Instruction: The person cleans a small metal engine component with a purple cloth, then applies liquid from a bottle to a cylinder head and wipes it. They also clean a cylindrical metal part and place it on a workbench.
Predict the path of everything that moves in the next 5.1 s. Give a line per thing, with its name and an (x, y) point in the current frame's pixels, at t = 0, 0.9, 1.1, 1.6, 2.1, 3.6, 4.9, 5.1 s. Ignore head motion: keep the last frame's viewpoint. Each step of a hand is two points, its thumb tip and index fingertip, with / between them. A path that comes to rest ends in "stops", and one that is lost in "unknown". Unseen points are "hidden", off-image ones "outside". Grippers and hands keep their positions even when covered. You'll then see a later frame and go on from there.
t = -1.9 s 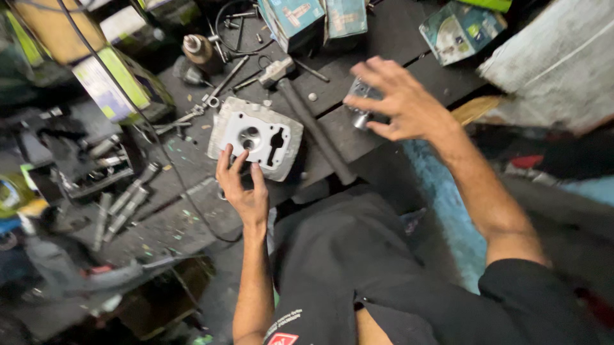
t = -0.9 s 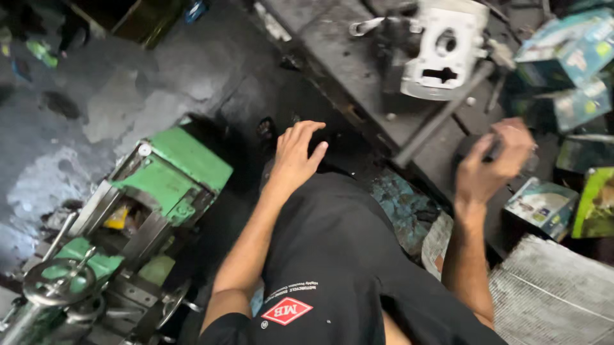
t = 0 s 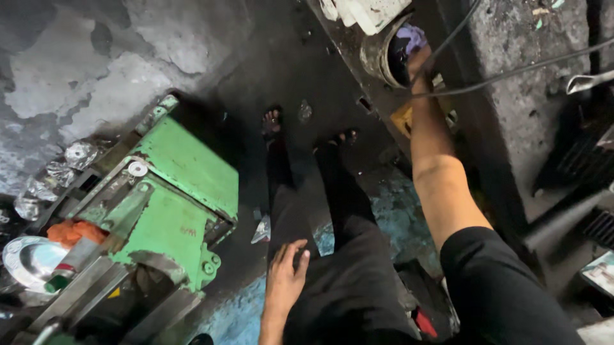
purple cloth: (412, 38) (450, 237) (457, 239) (491, 340) (431, 306) (578, 344) (504, 250) (496, 239)
left hand: (307, 252)/(304, 241) (431, 274)/(431, 243) (438, 213)/(426, 215) (507, 340)/(513, 338) (424, 302)/(433, 297) outside outside outside
right hand: (421, 39)/(426, 35) (456, 256)/(485, 225) (474, 274)/(505, 258) (478, 340)/(490, 320) (438, 319)/(437, 312) outside/(594, 320) (497, 237)/(497, 231) (493, 242)/(495, 234)

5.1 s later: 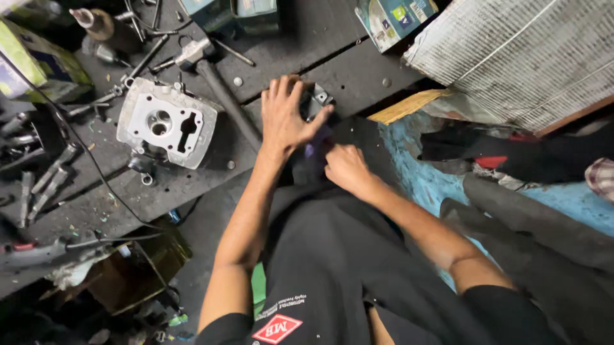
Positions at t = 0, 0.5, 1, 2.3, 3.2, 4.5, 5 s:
purple cloth: (318, 146) (332, 118) hidden (305, 151) (314, 147) (333, 162) (352, 186)
left hand: (330, 104)/(305, 79) (330, 102)/(308, 79) (333, 101)/(312, 76) (333, 99)/(311, 75) (331, 100)/(307, 75) (336, 178)/(333, 175) (307, 165)/(306, 155)
right hand: (318, 152)/(314, 145) (320, 143)/(317, 139) (307, 144)/(306, 138) (303, 153)/(301, 141) (318, 156)/(310, 149) (362, 194)/(357, 150) (360, 192)/(353, 184)

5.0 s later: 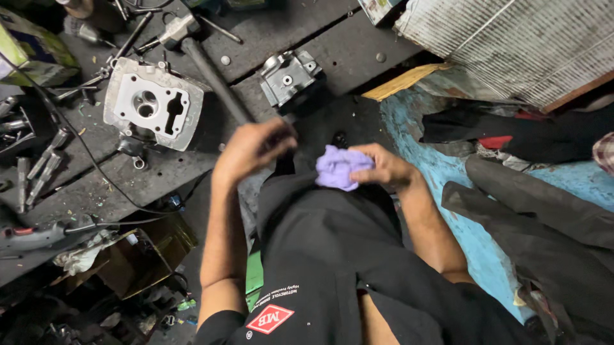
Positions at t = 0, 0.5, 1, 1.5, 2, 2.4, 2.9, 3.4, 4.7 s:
purple cloth: (342, 168) (297, 126) (293, 132) (299, 120) (290, 132) (305, 118) (299, 115) (287, 121) (343, 120)
dark finned cylinder head: (291, 80) (301, 75) (304, 75) (303, 75) (302, 73) (305, 80) (302, 77) (302, 77) (279, 83)
left hand: (294, 145)/(292, 134) (311, 64)/(315, 51) (314, 69)/(318, 56) (314, 71)/(318, 54) (313, 71)/(318, 55) (315, 76)/(321, 62) (315, 74)/(320, 62) (315, 72)/(323, 55) (262, 56)/(256, 56)
right hand: (349, 174)/(343, 166) (310, 119)/(292, 105) (294, 137)/(295, 121) (297, 127)/(295, 111) (306, 141)/(304, 136) (311, 127)/(305, 114) (299, 139)/(300, 138) (302, 129)/(298, 129) (377, 146)/(360, 144)

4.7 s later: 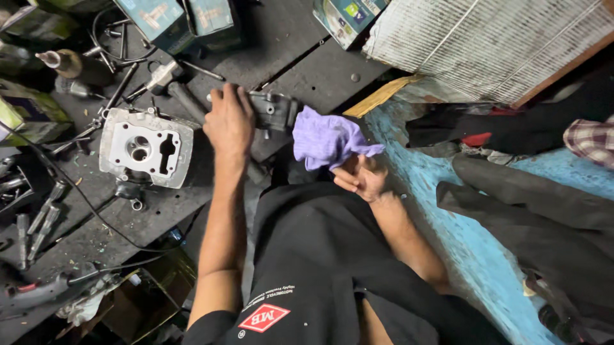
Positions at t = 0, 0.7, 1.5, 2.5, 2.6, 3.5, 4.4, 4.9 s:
purple cloth: (327, 139) (325, 184) (308, 139) (269, 125) (272, 131) (271, 126) (284, 102) (269, 130)
dark finned cylinder head: (263, 112) (272, 106) (283, 104) (266, 91) (262, 88) (259, 83) (263, 79) (265, 84)
left hand: (244, 90)/(238, 91) (320, 183)/(315, 165) (296, 108)/(295, 84) (283, 86)/(277, 69) (278, 80)/(272, 64) (278, 81)/(271, 67) (279, 79)/(272, 61) (281, 86)/(274, 67)
right hand: (362, 159)/(346, 159) (326, 201)/(328, 190) (313, 151)/(296, 123) (279, 139)/(276, 129) (286, 144)/(277, 125) (275, 138)/(270, 122) (297, 122)/(293, 115) (280, 123)/(275, 117)

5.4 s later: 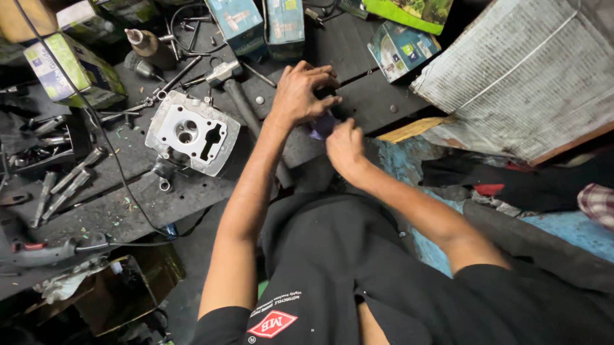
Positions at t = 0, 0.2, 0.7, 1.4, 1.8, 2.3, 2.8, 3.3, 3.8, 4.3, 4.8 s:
purple cloth: (323, 127) (326, 123) (315, 129) (321, 125) (317, 138) (326, 135) (328, 145) (367, 187) (392, 205) (369, 240) (297, 252)
dark finned cylinder head: (321, 99) (322, 95) (320, 99) (324, 94) (328, 104) (327, 105) (326, 111) (321, 109) (297, 106) stops
left hand: (337, 104)/(335, 86) (338, 100)/(334, 83) (338, 103)/(335, 88) (338, 104)/(335, 86) (337, 110)/(337, 93) (337, 113)/(338, 95) (338, 116)/(337, 99) (340, 86)/(322, 74) (271, 70)/(253, 93) (314, 224)/(322, 220) (278, 243)/(292, 218)
right hand: (337, 147)/(339, 136) (332, 142)/(331, 135) (329, 140)/(333, 137) (328, 137)/(331, 132) (329, 141)/(329, 138) (340, 140)/(337, 131) (337, 157)/(336, 145) (382, 197)/(371, 183) (405, 212)/(390, 198) (375, 217)/(367, 229) (286, 262)/(290, 252)

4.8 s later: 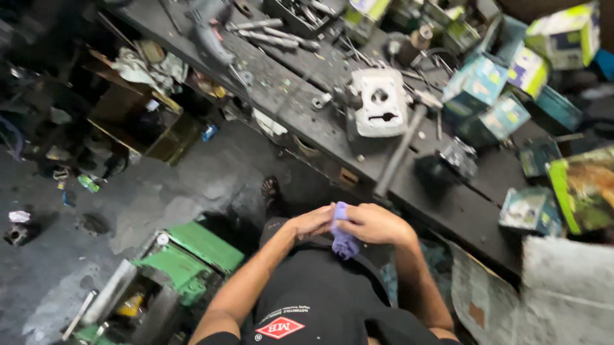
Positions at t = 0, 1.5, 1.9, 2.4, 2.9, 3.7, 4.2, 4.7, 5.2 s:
purple cloth: (342, 232) (315, 147) (373, 83) stops
dark finned cylinder head: (448, 167) (448, 167) (448, 167) (457, 162) (457, 162) (468, 184) (471, 186) stops
grimy squeeze bottle with nozzle: (413, 48) (426, 56) (581, 97) (603, 218) (574, 211) (569, 202) (556, 211) stops
left hand: (339, 211)/(358, 212) (324, 142)/(333, 139) (367, 103)/(371, 69) (454, 187)/(484, 156) (456, 183)/(489, 153) (474, 178)/(471, 152) (482, 182)/(473, 156) stops
right hand: (340, 226)/(343, 226) (425, 73)/(442, 43) (607, 112)/(610, 97) (601, 237)/outside (556, 224)/(612, 235) (552, 215)/outside (532, 223)/(604, 191) (532, 221)/(593, 203) (533, 223)/(590, 204)

